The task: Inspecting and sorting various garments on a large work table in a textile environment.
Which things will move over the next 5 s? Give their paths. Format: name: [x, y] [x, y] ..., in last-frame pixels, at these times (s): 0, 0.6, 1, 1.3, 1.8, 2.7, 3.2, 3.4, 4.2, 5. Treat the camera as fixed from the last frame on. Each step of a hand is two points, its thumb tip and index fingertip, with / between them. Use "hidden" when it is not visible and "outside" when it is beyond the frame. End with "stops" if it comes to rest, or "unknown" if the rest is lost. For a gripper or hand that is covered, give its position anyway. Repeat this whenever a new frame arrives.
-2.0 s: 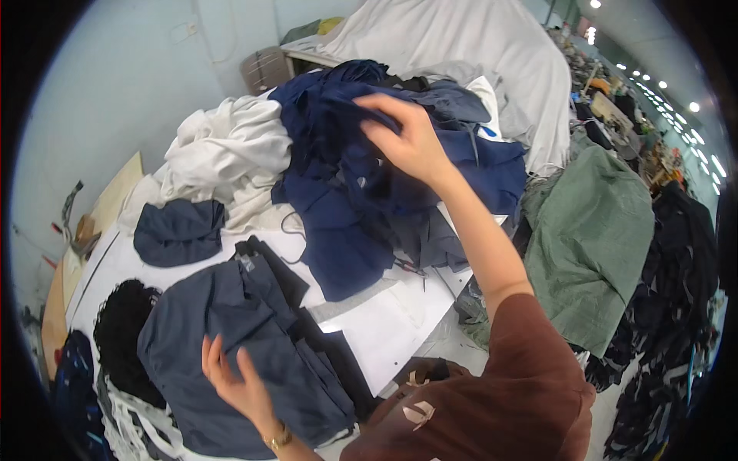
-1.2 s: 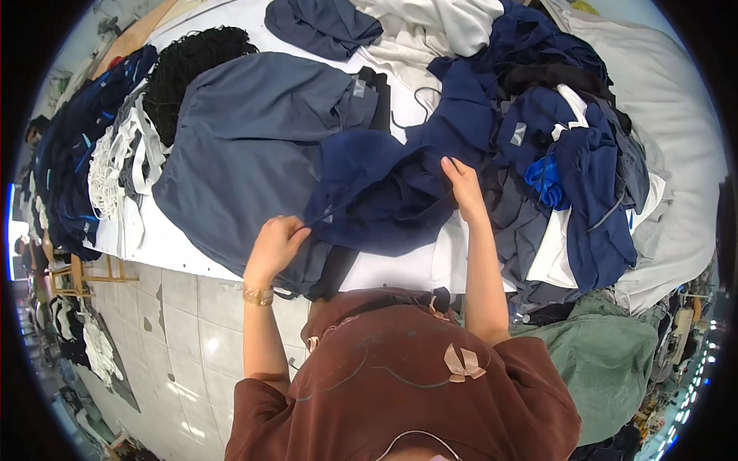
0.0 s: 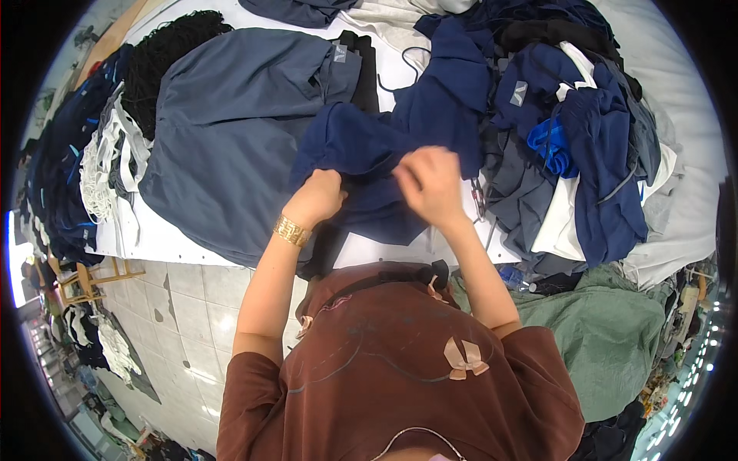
navy blue shorts: [363, 167] [374, 183] [352, 176] [334, 184] [365, 167] [370, 162] [368, 162] [368, 162] [313, 15] [178, 131]
left hand: [343, 188]/[334, 188] [323, 169]/[322, 150] [273, 148]/[253, 127] [264, 211]/[246, 164] [293, 127]/[312, 109] [307, 108]/[315, 80] [302, 115]/[315, 85] [300, 116]/[313, 86] unknown
right hand: [404, 178]/[406, 163] [379, 276]/[380, 268] [361, 288]/[362, 276] [358, 285]/[365, 266] [422, 147]/[425, 116] [418, 187]/[428, 168] [391, 184]/[400, 153] [389, 189]/[394, 155] unknown

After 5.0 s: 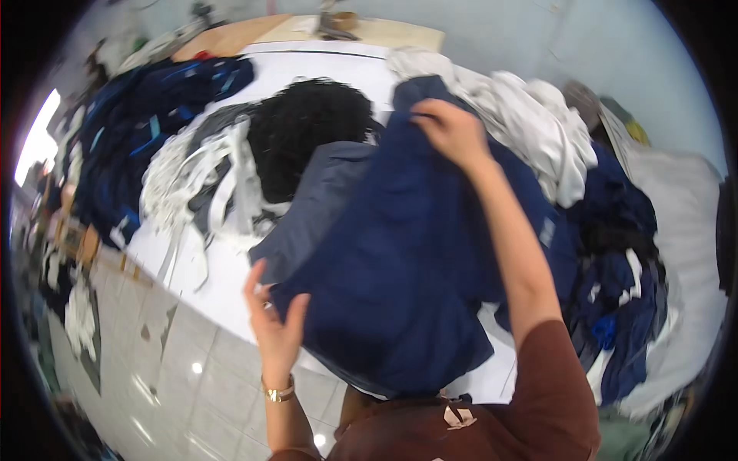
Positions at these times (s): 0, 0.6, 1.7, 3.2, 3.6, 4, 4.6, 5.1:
navy blue shorts: [404, 265] [369, 256] [435, 298] stops
navy blue shorts: [632, 334] [632, 334] [615, 330] [470, 300] [485, 299] [469, 308] [516, 318] [493, 311]
left hand: [301, 296]/[260, 263] [255, 266]/[214, 257] [587, 301]/[599, 251] [400, 306]/[397, 276] [404, 305]/[411, 275] [397, 263]/[399, 243] [452, 279]/[448, 263] [444, 272]/[442, 245]
right hand: [418, 121]/[420, 113] [460, 184]/[470, 167] [661, 255]/[653, 224] [502, 320]/[501, 317] [433, 294]/[427, 292] [504, 282]/[514, 281] [555, 298]/[562, 294] [525, 305]/[537, 299]

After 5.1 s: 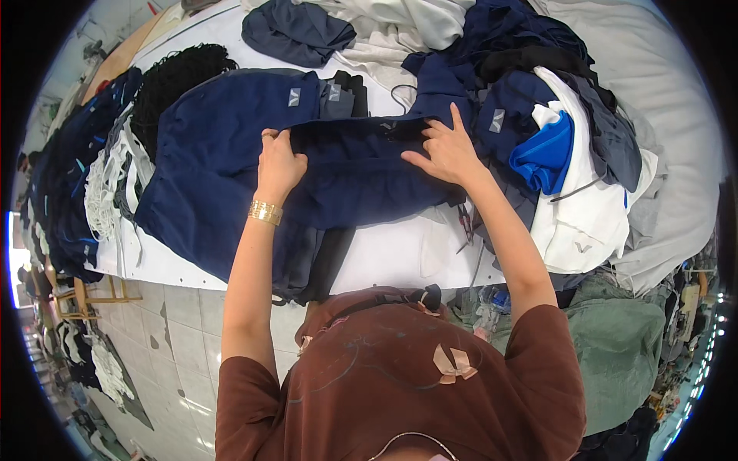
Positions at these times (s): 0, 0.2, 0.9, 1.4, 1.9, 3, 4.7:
navy blue shorts: [357, 173] [359, 156] [275, 125] [257, 179] [240, 187] [233, 174] [233, 174]
dark gray drawstring shorts: [615, 144] [615, 144] hidden hidden hidden [618, 74] [366, 194]
left hand: [294, 153]/[285, 128] [286, 121]/[262, 116] [124, 117]/[82, 114] [172, 221]/[141, 214] [156, 218]/[139, 215] outside [335, 223]/[322, 166]
right hand: [411, 160]/[432, 152] [430, 140]/[453, 130] outside [227, 51]/[219, 24] [178, 108]/[181, 91] [654, 54]/[648, 56] [428, 159]/[426, 155]

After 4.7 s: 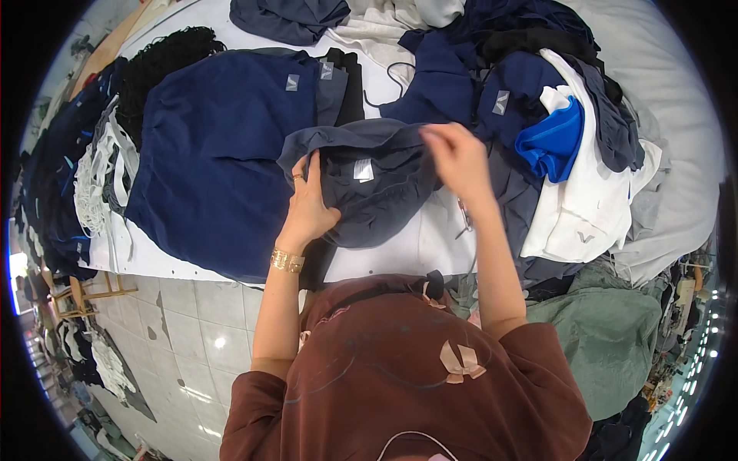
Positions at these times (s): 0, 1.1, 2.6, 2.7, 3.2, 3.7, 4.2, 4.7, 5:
dark gray drawstring shorts: [363, 179] [373, 194] [344, 151] [337, 146] [334, 135] [338, 105] [315, 138] [307, 120] [258, 119]
left hand: [330, 208]/[316, 149] [345, 234]/[320, 168] [264, 168]/[263, 109] [252, 169]/[253, 111] [218, 186]/[225, 123] [203, 171]/[235, 154] [230, 183]/[237, 118] [252, 182]/[257, 163] [146, 122]/[156, 127]
right hand: [430, 142]/[428, 137] [415, 261]/[422, 251] [417, 69]/[433, 74] [402, 56]/[420, 58] [360, 6]/[383, 2] outside [388, 31]/[402, 29] outside outside

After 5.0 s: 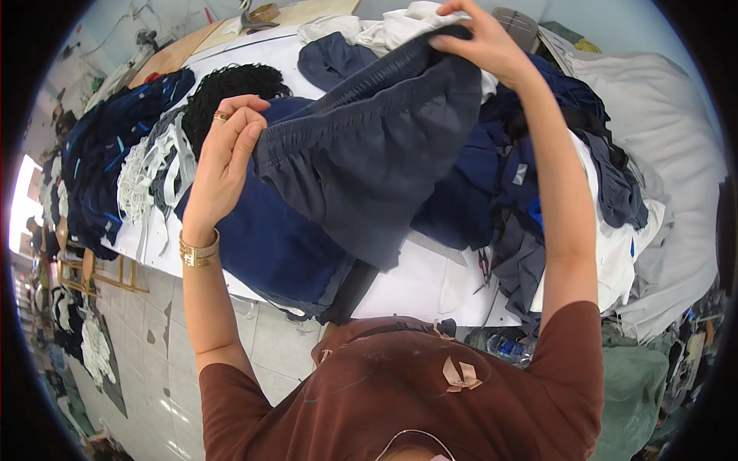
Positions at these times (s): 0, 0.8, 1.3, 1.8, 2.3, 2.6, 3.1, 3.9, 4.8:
dark gray drawstring shorts: [369, 150] [275, 165] [237, 179] [287, 194] [318, 198] stops
dark gray shorts: [619, 184] [619, 184] [619, 184] [619, 184] [619, 184] [619, 184] [641, 127] [393, 223] [403, 241]
left hand: [262, 126]/[265, 134] [242, 192]/[218, 183] [207, 204]/[185, 190] [262, 134]/[252, 109] [271, 134]/[262, 109] [262, 108]/[250, 85] [429, 114]/[437, 88] [340, 182]/[331, 185] [341, 262]/[346, 210]
right hand: [441, 38]/[443, 21] [335, 7]/[329, 6] [234, 119]/[241, 97] [326, 155]/[350, 140] [359, 137]/[379, 123] [585, 180]/[604, 183] [653, 36]/[654, 43] [467, 180]/[472, 179] [472, 207]/[481, 213]

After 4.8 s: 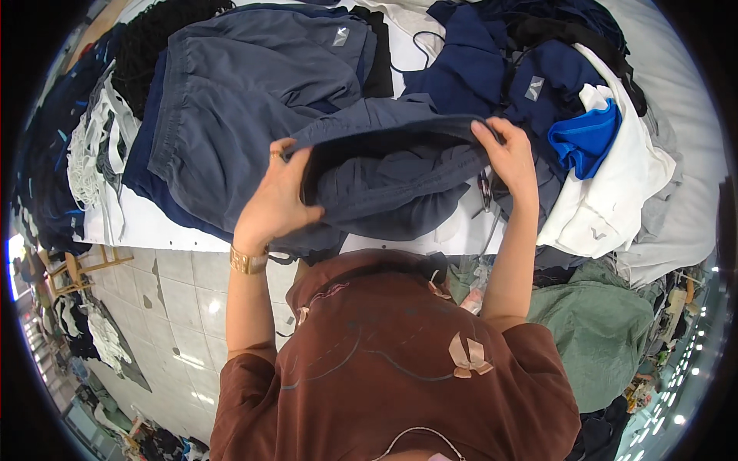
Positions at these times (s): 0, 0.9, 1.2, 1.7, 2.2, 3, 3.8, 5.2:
dark gray shorts: [386, 167] [397, 36] outside [371, 53] [398, 39] [383, 105] [394, 127] [217, 118]
left hand: [312, 203]/[309, 138] outside unknown
right hand: [473, 124]/[482, 129] outside unknown

